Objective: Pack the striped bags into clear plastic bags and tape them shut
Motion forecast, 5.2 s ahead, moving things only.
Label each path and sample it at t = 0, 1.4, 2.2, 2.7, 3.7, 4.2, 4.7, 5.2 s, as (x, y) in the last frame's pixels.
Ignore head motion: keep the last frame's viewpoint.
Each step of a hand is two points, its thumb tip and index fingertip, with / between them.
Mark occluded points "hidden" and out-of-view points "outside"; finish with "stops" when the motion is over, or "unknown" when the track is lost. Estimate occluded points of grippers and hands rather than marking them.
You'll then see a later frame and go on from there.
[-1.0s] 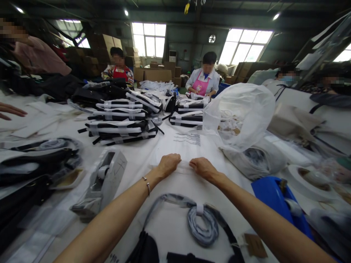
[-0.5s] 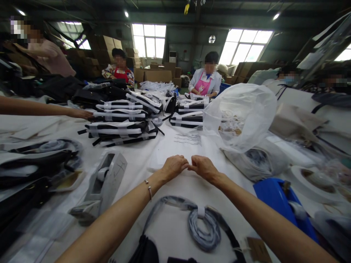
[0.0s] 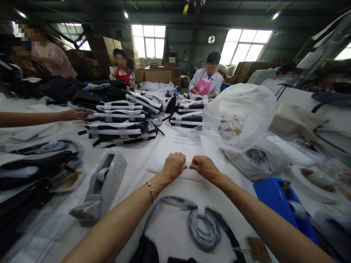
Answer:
clear plastic bag with printed text: (185, 151) (196, 164) (197, 176) (198, 192) outside outside outside outside
black bag with wrapped straps: (186, 257) (186, 257) (186, 257) (186, 257) (186, 257) outside outside (198, 258)
left hand: (186, 166)/(183, 163) (180, 177)/(172, 182) (205, 209)/(200, 205) (166, 184)/(165, 190) outside unknown
right hand: (190, 166)/(192, 167) (241, 185)/(247, 187) (234, 215)/(233, 209) outside unknown

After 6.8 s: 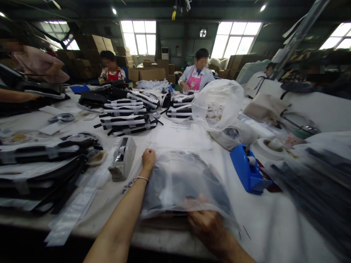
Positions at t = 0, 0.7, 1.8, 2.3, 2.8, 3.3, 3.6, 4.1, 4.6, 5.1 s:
clear plastic bag with printed text: (185, 184) (186, 180) (183, 194) (187, 179) (187, 185) stops
black bag with wrapped straps: (185, 186) (186, 183) (183, 194) (187, 182) stops
left hand: (156, 149)/(154, 152) (155, 176)/(150, 172) (177, 163)/(183, 151) (188, 203)/(189, 180) (191, 225)/(200, 206) (197, 223)/(200, 213) (199, 225)/(199, 223) (195, 222)/(199, 221) (174, 219)/(176, 215) (158, 212)/(160, 216)
right hand: (193, 211)/(181, 205) (189, 206)/(181, 198) (202, 215)/(195, 209) (193, 212)/(181, 193) (230, 206)/(233, 201) (234, 226)/(240, 227) (236, 227)/(242, 227) (235, 247)/(235, 233) (209, 218)/(207, 226) (231, 224)/(225, 224)

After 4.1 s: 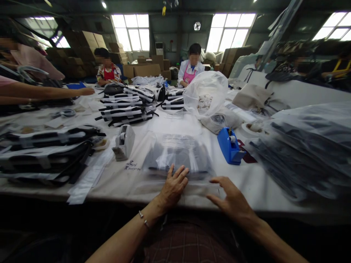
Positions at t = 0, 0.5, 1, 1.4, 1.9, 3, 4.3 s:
left hand: (183, 183)/(187, 183) (167, 182)/(169, 179) (154, 177)/(156, 181) (149, 177)/(151, 178) (151, 164)/(151, 168) (146, 160)/(147, 165) (166, 167)/(163, 162)
right hand: (211, 192)/(211, 184) (194, 180)/(193, 185) (210, 181)/(206, 182) (212, 179)/(212, 180) (214, 163)/(215, 167) (216, 162)/(217, 167) (211, 157)/(214, 168)

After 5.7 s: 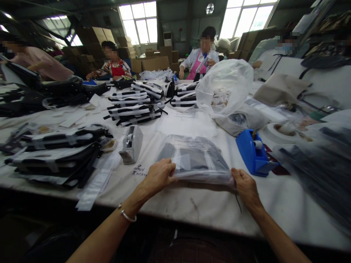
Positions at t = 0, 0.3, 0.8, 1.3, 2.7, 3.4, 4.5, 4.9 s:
left hand: (175, 178)/(171, 176) (175, 171)/(172, 169) (172, 173)/(170, 171) (174, 167)/(169, 172) (197, 186)/(196, 171) (195, 184)/(195, 170) (190, 183)/(195, 170) (194, 185)/(195, 171)
right hand: (232, 168)/(234, 180) (232, 168)/(234, 180) (233, 168)/(234, 180) (237, 170)/(238, 176) (202, 189)/(198, 169) (268, 152)/(267, 158) (274, 167)/(286, 171) (267, 174)/(280, 172)

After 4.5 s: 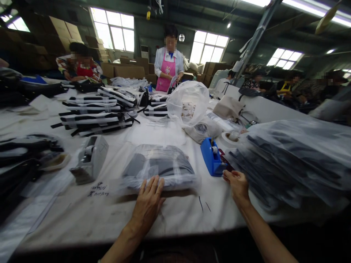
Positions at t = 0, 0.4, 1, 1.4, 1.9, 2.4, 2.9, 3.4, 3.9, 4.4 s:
clear plastic bag with printed text: (158, 168) (156, 169) (151, 175) (154, 172) (153, 173) (155, 170) (159, 169) (155, 170) (162, 169) (157, 171)
black bag with wrapped straps: (158, 168) (156, 169) (151, 175) (154, 172) (153, 173) (155, 170) (159, 169) (155, 170) (162, 169) (157, 171)
left hand: (159, 194)/(164, 180) (162, 195)/(164, 180) (162, 194)/(164, 182) (162, 195)/(164, 185) (163, 196)/(163, 181) (162, 195)/(164, 181) (162, 194)/(164, 181) (167, 196)/(164, 182) (157, 164)/(156, 156) (118, 161)/(124, 161)
right hand: (224, 167)/(232, 169) (220, 174)/(228, 171) (134, 185)/(127, 182) (136, 183)/(128, 174) (144, 148)/(149, 145) (180, 183)/(180, 185) (175, 180)/(173, 173) (162, 172)/(159, 161) (159, 176)/(158, 163) (175, 156)/(171, 152)

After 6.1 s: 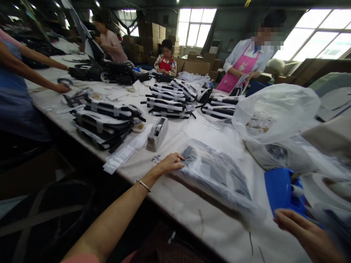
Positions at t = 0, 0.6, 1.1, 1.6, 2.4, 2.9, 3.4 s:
clear plastic bag with printed text: (215, 175) (214, 176) (205, 172) (212, 172) outside (326, 257) outside
black bag with wrapped straps: (215, 175) (214, 176) (205, 172) (212, 172) outside (326, 257) outside
left hand: (183, 165)/(177, 169) (183, 166)/(179, 170) (182, 164)/(179, 157) (186, 155)/(185, 145) (312, 240)/(299, 170) (305, 255)/(293, 231) (298, 220)/(287, 200)

